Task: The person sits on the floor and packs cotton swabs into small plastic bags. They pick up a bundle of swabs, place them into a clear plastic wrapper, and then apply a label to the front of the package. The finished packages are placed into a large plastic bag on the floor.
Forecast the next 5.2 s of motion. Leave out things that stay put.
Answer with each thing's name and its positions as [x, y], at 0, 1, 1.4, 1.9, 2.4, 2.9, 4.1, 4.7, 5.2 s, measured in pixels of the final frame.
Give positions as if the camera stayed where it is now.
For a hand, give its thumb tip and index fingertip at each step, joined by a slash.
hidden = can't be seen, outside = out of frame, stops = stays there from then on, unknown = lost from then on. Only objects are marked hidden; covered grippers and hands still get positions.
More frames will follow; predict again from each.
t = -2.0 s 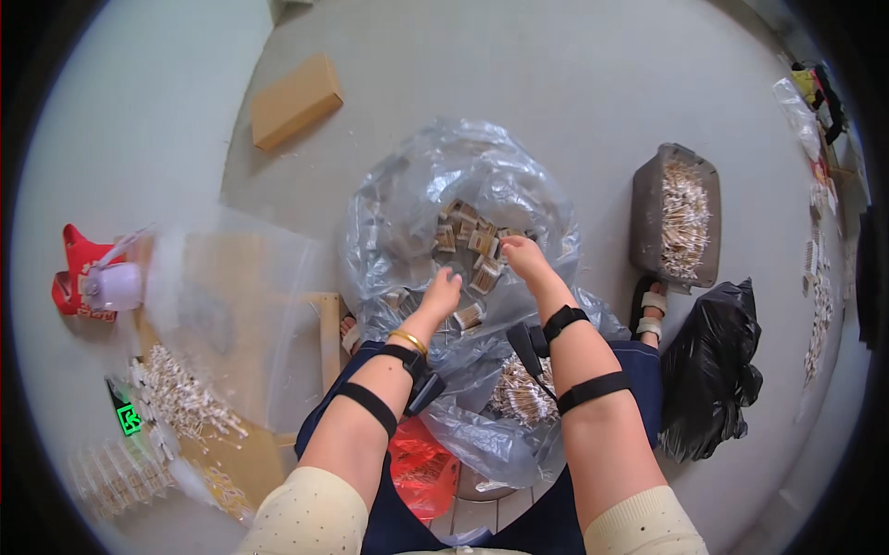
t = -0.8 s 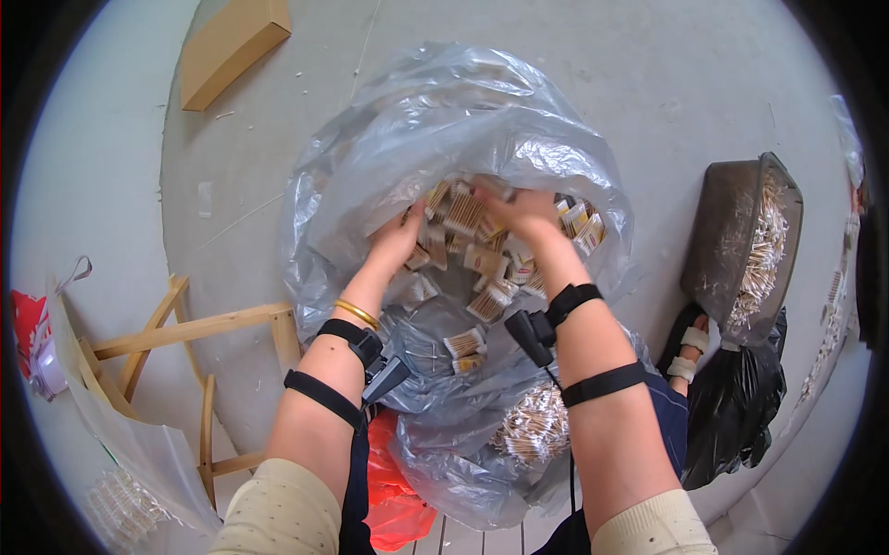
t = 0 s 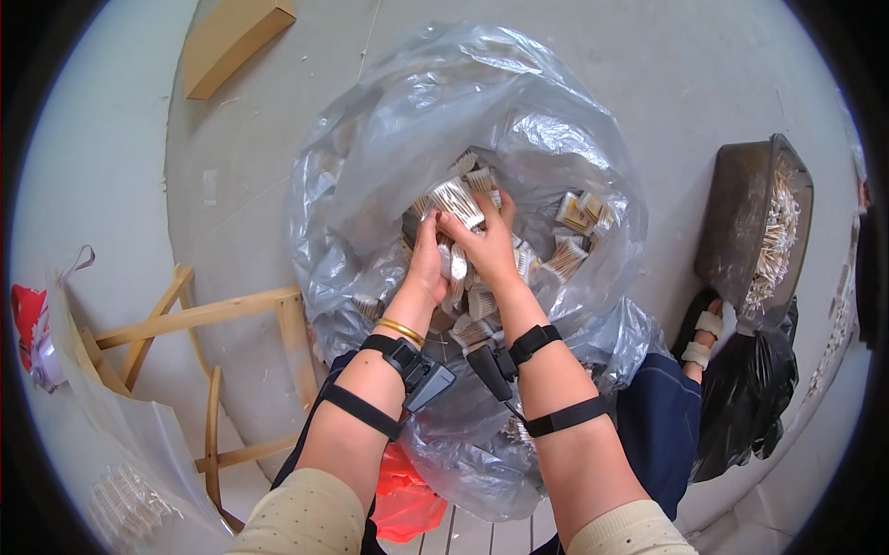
bunch of cotton swab packets: [456, 215] outside [176, 533] [189, 487] [198, 516] stops
small clear swab packet: hidden hidden hidden hidden [199, 532] outside hidden hidden hidden

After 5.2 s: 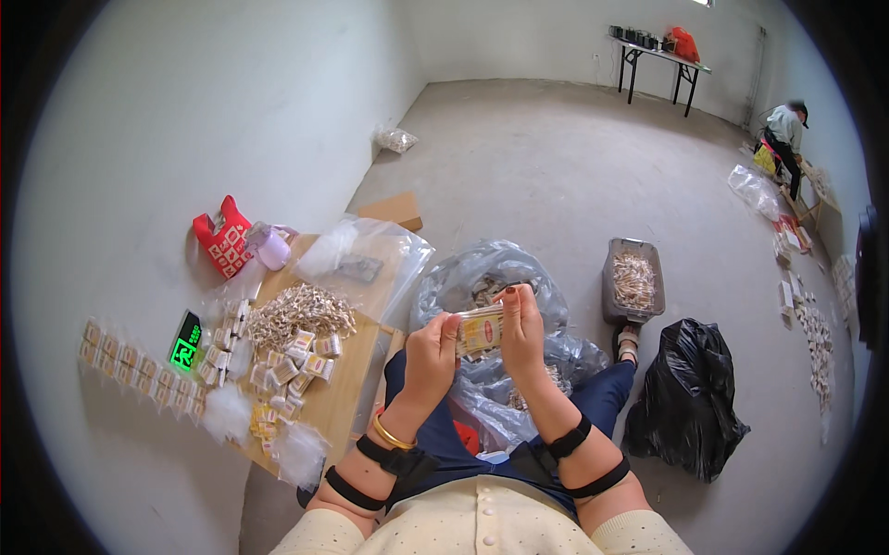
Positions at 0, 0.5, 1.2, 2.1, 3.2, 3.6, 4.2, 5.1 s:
small clear swab packet: [478, 330] [467, 327] [462, 317] [475, 325] [417, 354] [346, 402] [304, 447] hidden
yellow paper label: [478, 333] [470, 328] [483, 313] [510, 320] [446, 348] [390, 375] [313, 410] [313, 410]
left hand: [454, 315]/[458, 337] [444, 308]/[437, 329] [432, 298]/[432, 310] [497, 324]/[485, 321] [432, 351]/[422, 352] [338, 392]/[342, 398] [293, 449]/[294, 453] [310, 415]/[292, 406]
right hand: [509, 290]/[501, 303] [504, 298]/[486, 311] [510, 289]/[488, 301] [529, 294]/[527, 298] [489, 345]/[486, 343] [404, 366]/[408, 371] [338, 419]/[331, 406] [344, 403]/[339, 400]

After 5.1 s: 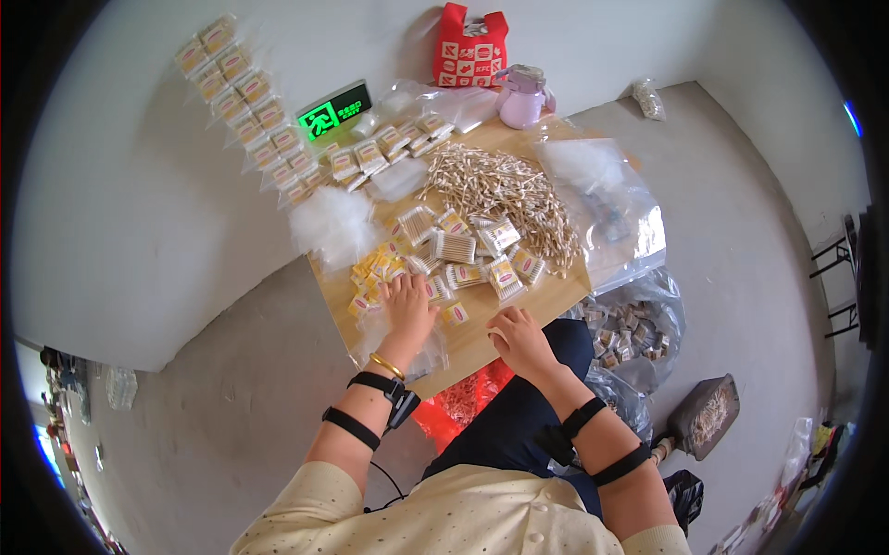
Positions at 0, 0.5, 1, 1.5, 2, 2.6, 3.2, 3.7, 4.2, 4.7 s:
small clear swab packet: [428, 287] [482, 323] [611, 348] [685, 399] [698, 440] [694, 414] [703, 408] [707, 419] stops
yellow paper label: hidden [476, 322] [535, 355] [610, 395] [683, 432] [688, 411] [699, 406] [703, 415] stops
left hand: [436, 305]/[424, 281] [479, 344]/[481, 306] [587, 380]/[595, 341] [664, 412]/[656, 409] [680, 384]/[668, 384] [693, 367]/[669, 383] [711, 359]/[687, 387] [724, 379]/[691, 394] [723, 368]/[700, 381] [718, 373]/[703, 381]
right hand: [495, 336]/[492, 328] [517, 318]/[505, 331] [622, 367]/[625, 368] [656, 423]/[663, 422] [705, 445]/[697, 440] [727, 407]/[713, 402] [725, 398]/[710, 396] [735, 401]/[719, 397] stops

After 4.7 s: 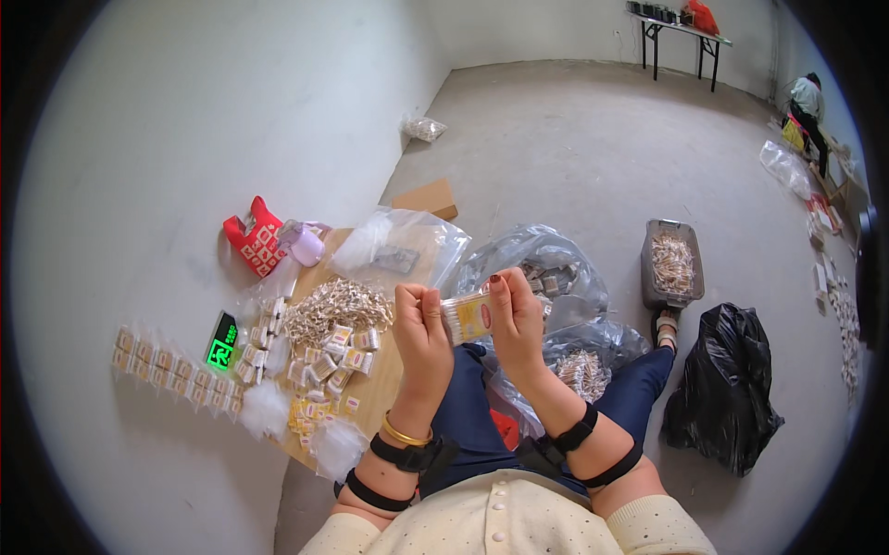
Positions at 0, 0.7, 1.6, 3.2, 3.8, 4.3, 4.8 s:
small clear swab packet: [461, 318] [450, 317] [339, 437] hidden hidden hidden hidden
bundle of cotton swabs: hidden [491, 304] [432, 345] [579, 340] hidden hidden hidden
yellow paper label: [474, 316] [497, 303] [437, 341] hidden hidden hidden hidden
small clear swab packet: hidden hidden [339, 363] [358, 360] [362, 354] [445, 328] [479, 318]
yellow paper label: hidden hidden hidden hidden [360, 356] [441, 332] hidden
left hand: [428, 288]/[430, 304] [434, 305]/[413, 293] [362, 444]/[334, 429] [363, 363]/[343, 358] [359, 356]/[348, 348] [427, 344]/[415, 329] [467, 340]/[465, 340]
right hand: [497, 278]/[492, 293] [519, 265]/[513, 280] [437, 308]/[438, 326] [586, 314]/[587, 326] [548, 348]/[553, 347] [469, 330]/[472, 330] [477, 352]/[486, 348]

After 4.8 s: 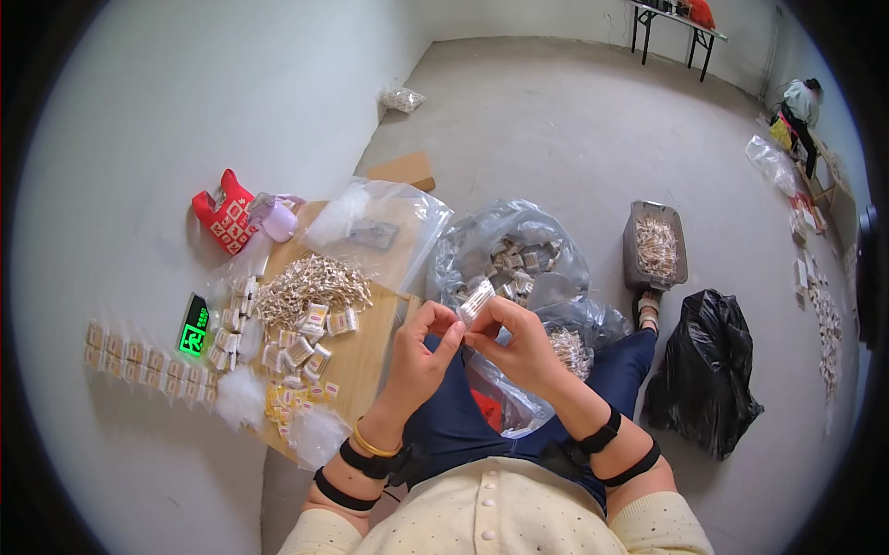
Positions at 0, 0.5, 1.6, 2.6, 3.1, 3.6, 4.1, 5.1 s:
small clear swab packet: [475, 302] [483, 310] [466, 329] [467, 316] [464, 321] [462, 318] [460, 317] [439, 320]
yellow paper label: hidden hidden [457, 329] [469, 316] [466, 319] [469, 316] [475, 312] [499, 297]
left hand: [460, 325]/[456, 325] [475, 338]/[465, 336] [409, 306]/[453, 327] [434, 289]/[430, 307] [432, 287]/[432, 315] [420, 286]/[424, 305] [416, 291]/[421, 311] [406, 306]/[389, 309]
right hand: [470, 339]/[481, 334] [480, 347]/[491, 342] [516, 313]/[507, 312] [504, 282]/[491, 290] [501, 279]/[483, 290] [504, 278]/[489, 288] [498, 278]/[486, 293] [524, 265]/[512, 279]

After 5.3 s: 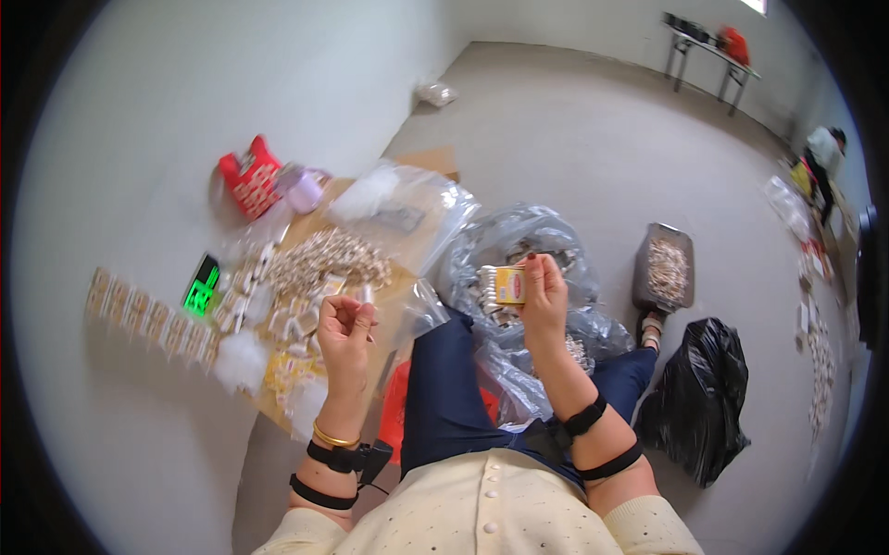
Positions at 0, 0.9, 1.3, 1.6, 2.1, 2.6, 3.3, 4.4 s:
small clear swab packet: [413, 308] [316, 402] stops
bundle of cotton swabs: [504, 286] [375, 342] [399, 337] [504, 307] [586, 333] hidden hidden hidden
yellow paper label: [510, 286] [376, 339] [355, 340] [304, 360] hidden hidden hidden hidden
small clear swab packet: hidden [311, 331] [311, 331] [311, 331] [325, 323] [353, 278] [452, 290] [431, 308]
left hand: [368, 301]/[356, 307] [389, 342]/[372, 329] [358, 336]/[354, 335] [302, 358]/[294, 358] [335, 343]/[324, 327] [364, 297]/[360, 287] [430, 293]/[409, 284] [397, 291]/[433, 312]
right hand: [537, 258]/[520, 272] [381, 312]/[387, 316] [403, 304]/[407, 311] [517, 281]/[513, 295] [602, 312]/[598, 323] [550, 321]/[549, 325] [477, 309]/[481, 307] [481, 288]/[476, 293]

